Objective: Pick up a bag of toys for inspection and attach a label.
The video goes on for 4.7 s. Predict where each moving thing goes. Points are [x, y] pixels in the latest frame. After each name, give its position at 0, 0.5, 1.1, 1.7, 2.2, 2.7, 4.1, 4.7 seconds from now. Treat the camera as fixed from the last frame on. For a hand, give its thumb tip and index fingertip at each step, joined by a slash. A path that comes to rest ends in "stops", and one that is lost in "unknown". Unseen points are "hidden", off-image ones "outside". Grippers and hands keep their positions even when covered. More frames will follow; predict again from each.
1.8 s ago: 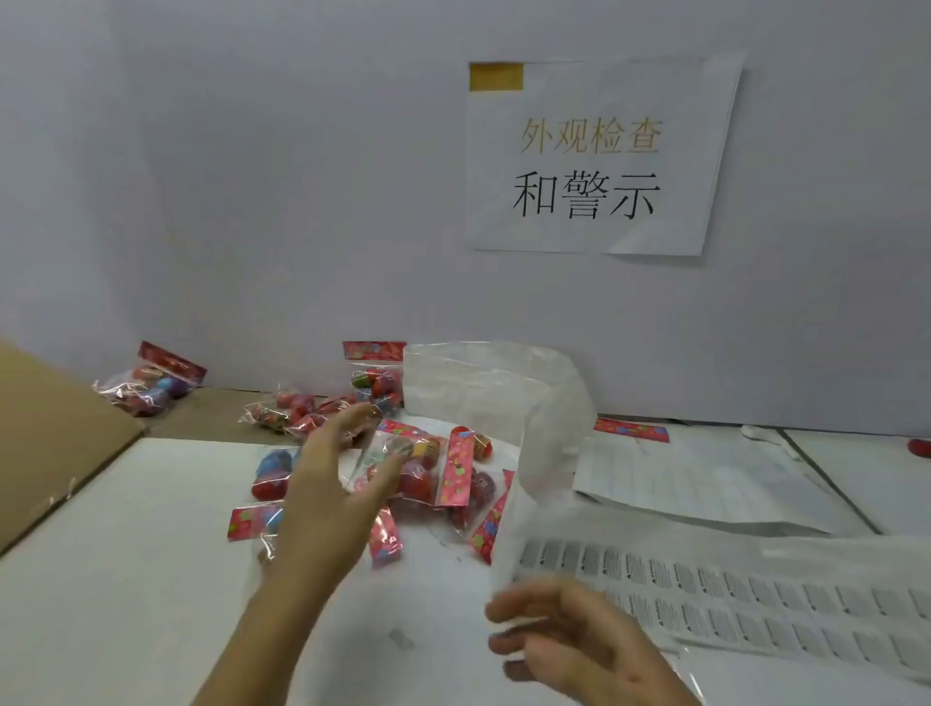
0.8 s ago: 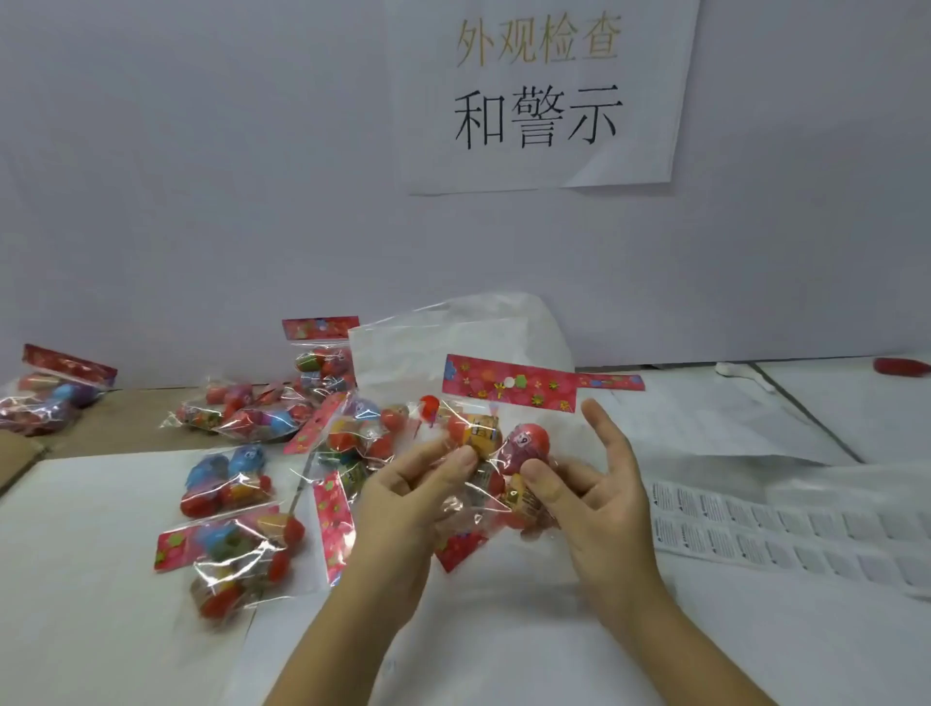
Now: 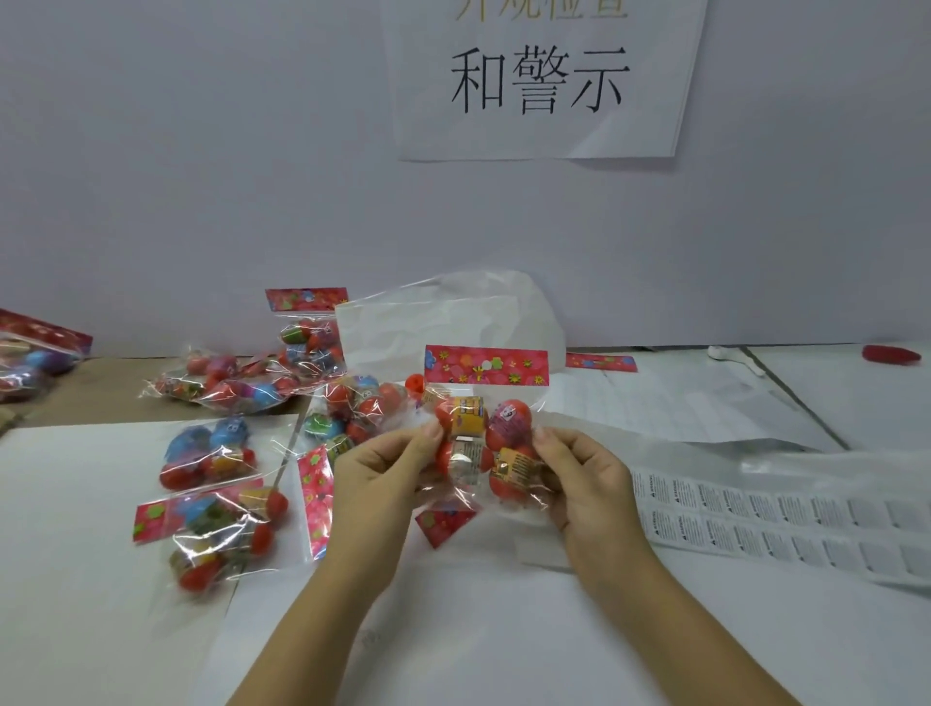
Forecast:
clear bag of toy eggs with red header: [484, 431] [509, 422] [468, 415] [524, 399] [502, 418] [489, 431] [466, 395] [447, 412]
left hand: [437, 424]/[458, 429] [475, 423]/[449, 401] [429, 413]/[468, 404] [478, 445]/[503, 392] [469, 441]/[472, 415] [477, 436]/[485, 422] [461, 439]/[442, 399] [413, 411]/[471, 407]
right hand: [531, 435]/[514, 439] [548, 421]/[544, 430] [528, 434]/[513, 411] [477, 470]/[490, 387] [531, 436]/[514, 395] [530, 439]/[506, 411] [537, 440]/[530, 418] [539, 448]/[539, 415]

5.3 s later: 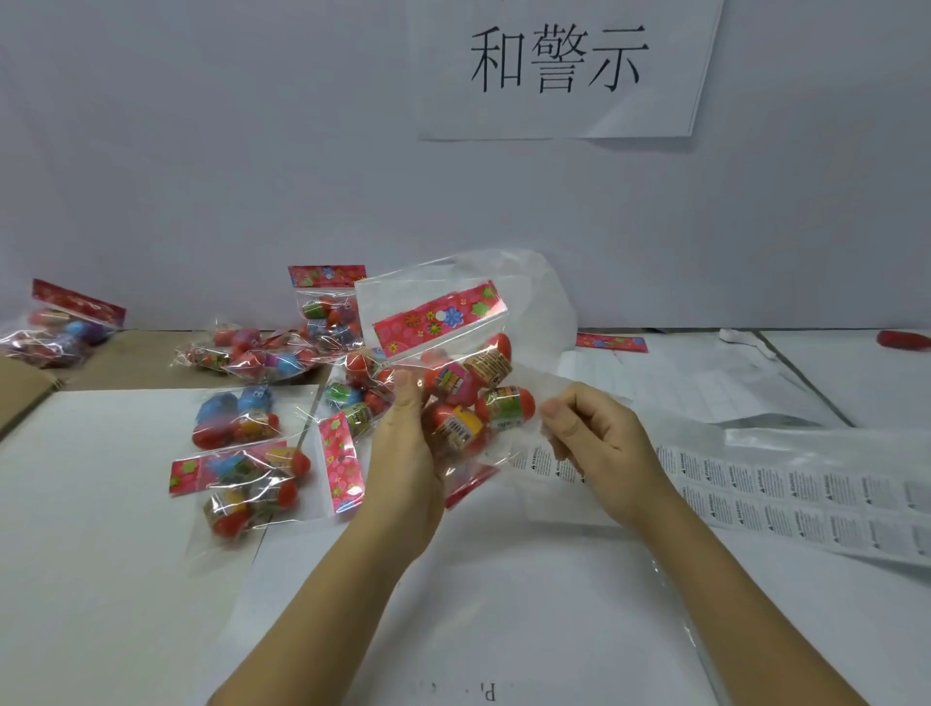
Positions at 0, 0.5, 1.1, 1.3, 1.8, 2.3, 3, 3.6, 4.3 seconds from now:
clear bag of toy eggs with red header: [458, 381] [442, 368] [460, 375] [355, 361] [400, 411] stops
long white strip of labels: [684, 480] [684, 480] [684, 480] [684, 480] [593, 418] [566, 404] [535, 456] [536, 467] [534, 479]
left hand: [407, 366]/[450, 369] [398, 363]/[450, 355] [473, 385]/[456, 375] [361, 354]/[358, 354] [393, 389]/[348, 339] [468, 394]/[484, 383] [505, 408]/[513, 404] [518, 406]/[521, 424] [499, 408]/[521, 423]
right hand: [541, 402]/[547, 435] [486, 443]/[523, 367] [505, 411]/[506, 386] [537, 398]/[553, 349] [566, 349]/[562, 348] [550, 377]/[562, 346] [506, 401]/[495, 371] [507, 417]/[503, 401] [512, 417]/[512, 416]

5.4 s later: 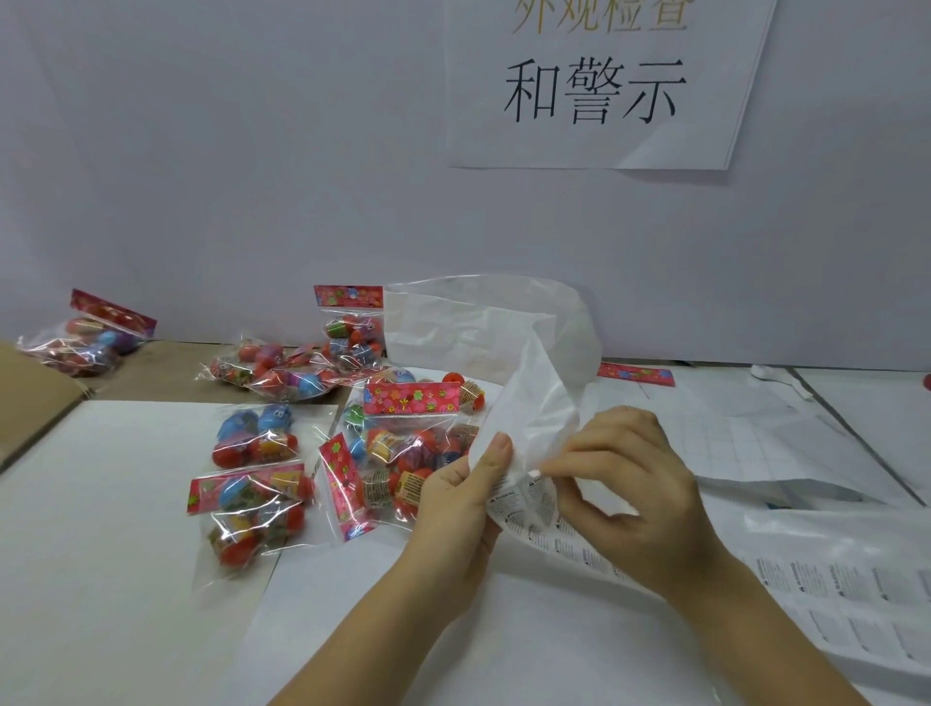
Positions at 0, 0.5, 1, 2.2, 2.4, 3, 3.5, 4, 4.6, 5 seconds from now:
clear bag of toy eggs with red header: [407, 451] [407, 451] [387, 440] [390, 390] [386, 387] [379, 382] [375, 380] [400, 386] [407, 389] [413, 396]
long white strip of labels: [560, 524] [583, 513] [572, 535] stops
small white printed label: [535, 476] [562, 426] [557, 421] [463, 434] [462, 434] [457, 440] [454, 435] [456, 457] [476, 444] [482, 443]
left hand: [510, 441]/[541, 451] [445, 414]/[432, 421] [429, 483]/[390, 436] [452, 452]/[354, 355] [450, 450]/[352, 356] [445, 445]/[354, 362] [437, 440]/[347, 362] [453, 454]/[385, 373] [456, 455]/[389, 369] [463, 454]/[409, 384]
right hand: [547, 459]/[539, 455] [554, 471]/[587, 393] [555, 431]/[552, 408] [472, 429]/[521, 312] [469, 434]/[515, 316] [466, 434]/[509, 328] [469, 429]/[513, 346] [459, 436]/[469, 418] [453, 458]/[467, 416] [450, 467]/[478, 422]

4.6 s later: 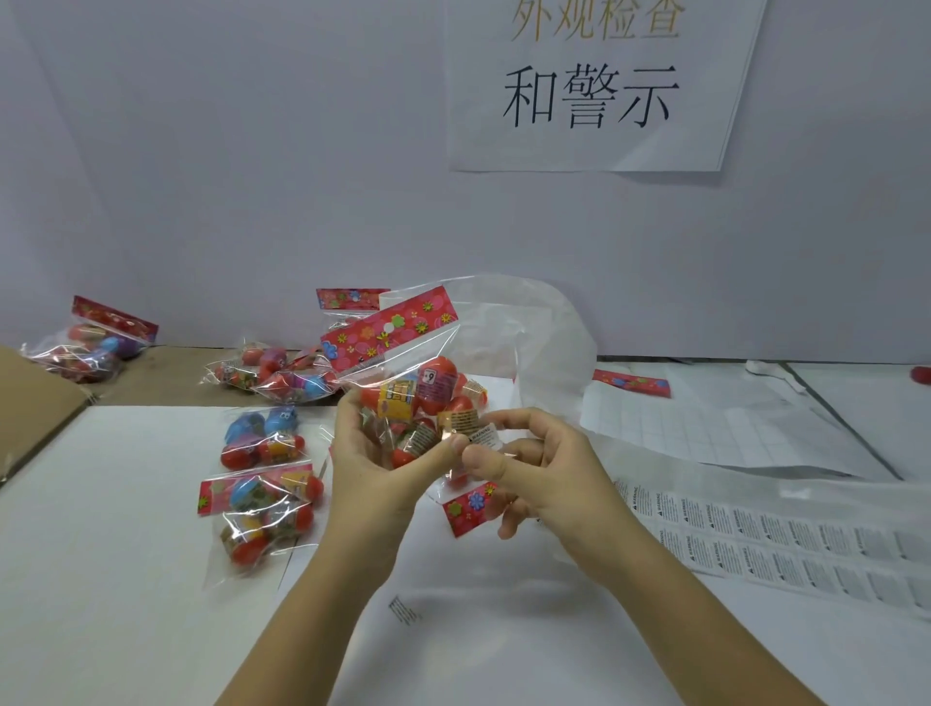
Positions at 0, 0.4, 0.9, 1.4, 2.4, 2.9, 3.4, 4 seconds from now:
clear bag of toy eggs with red header: [416, 387] [422, 394] [416, 416] [439, 461] [432, 426] [432, 413] [429, 416] [447, 377]
small white printed label: [484, 440] [490, 439] [494, 429] [518, 425] [507, 392] [502, 377] [501, 380] [489, 409]
left hand: [467, 450]/[397, 368] [472, 449]/[416, 383] [380, 386]/[391, 377] [387, 398]/[396, 401] [382, 384]/[408, 391] [383, 412]/[399, 395] [364, 411]/[379, 396] [427, 397]/[479, 399]
right hand: [463, 453]/[474, 413] [459, 463]/[485, 418] [509, 423]/[498, 420] [532, 410]/[519, 414] [496, 455]/[498, 467] [505, 419]/[496, 428] [507, 430]/[503, 444] [503, 440]/[501, 430]

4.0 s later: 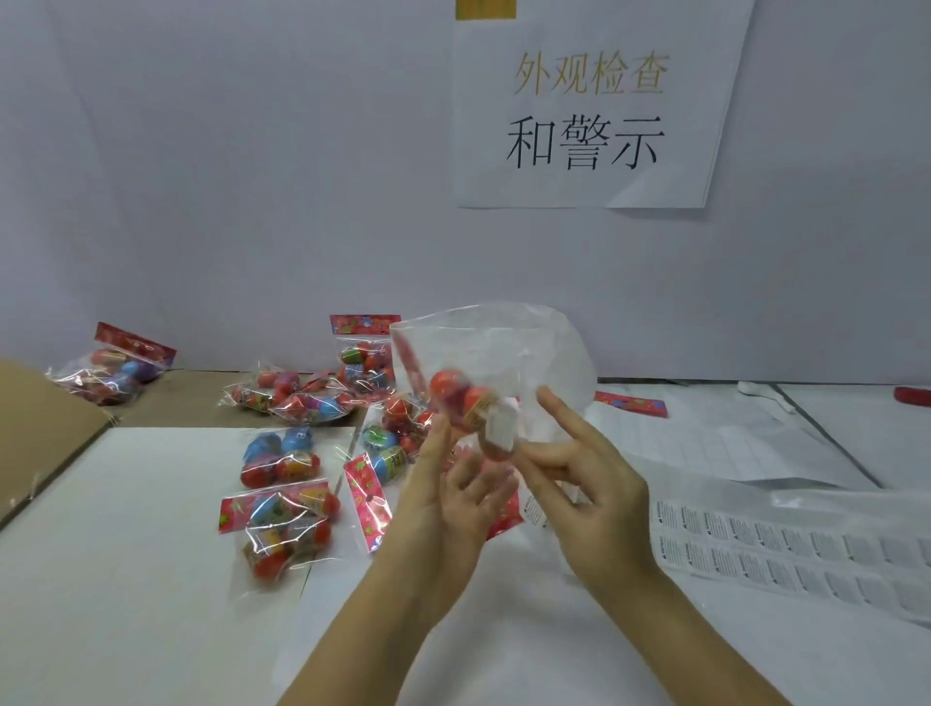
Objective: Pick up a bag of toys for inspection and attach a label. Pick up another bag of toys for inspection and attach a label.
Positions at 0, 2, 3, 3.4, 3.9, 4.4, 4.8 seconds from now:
clear bag of toy eggs with red header: [502, 502] [502, 502] [502, 502] [502, 502] [456, 448] [487, 430] [526, 428]
long white strip of labels: [669, 524] [669, 524] [669, 524] [669, 524] [651, 491] [681, 519] [681, 519]

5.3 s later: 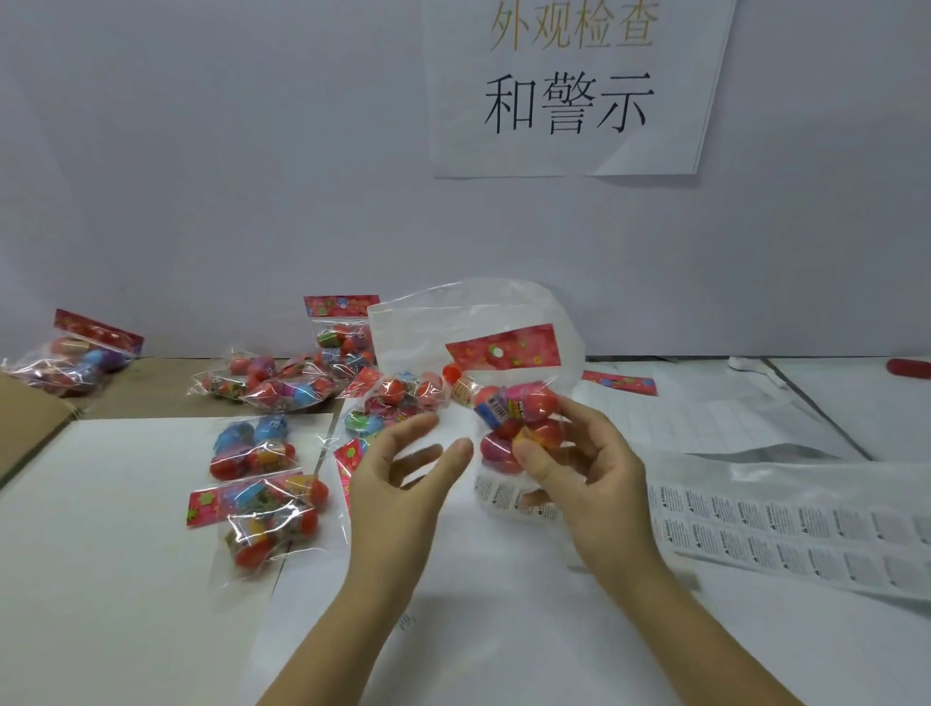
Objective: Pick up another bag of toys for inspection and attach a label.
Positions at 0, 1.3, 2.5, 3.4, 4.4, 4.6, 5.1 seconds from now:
clear bag of toy eggs with red header: [514, 408] [470, 418] [465, 417] [525, 417] [518, 435] [517, 424] [489, 440]
left hand: [478, 438]/[441, 404] [486, 455]/[481, 426] [462, 449]/[468, 418] [526, 457]/[525, 455] [508, 506]/[518, 436] [495, 468]/[465, 381] [482, 454]/[494, 450]
right hand: [522, 440]/[539, 390] [519, 440]/[518, 436] [522, 442]/[503, 435] [579, 409]/[572, 423] [521, 440]/[510, 424] [532, 439]/[525, 410] [530, 452]/[519, 415]

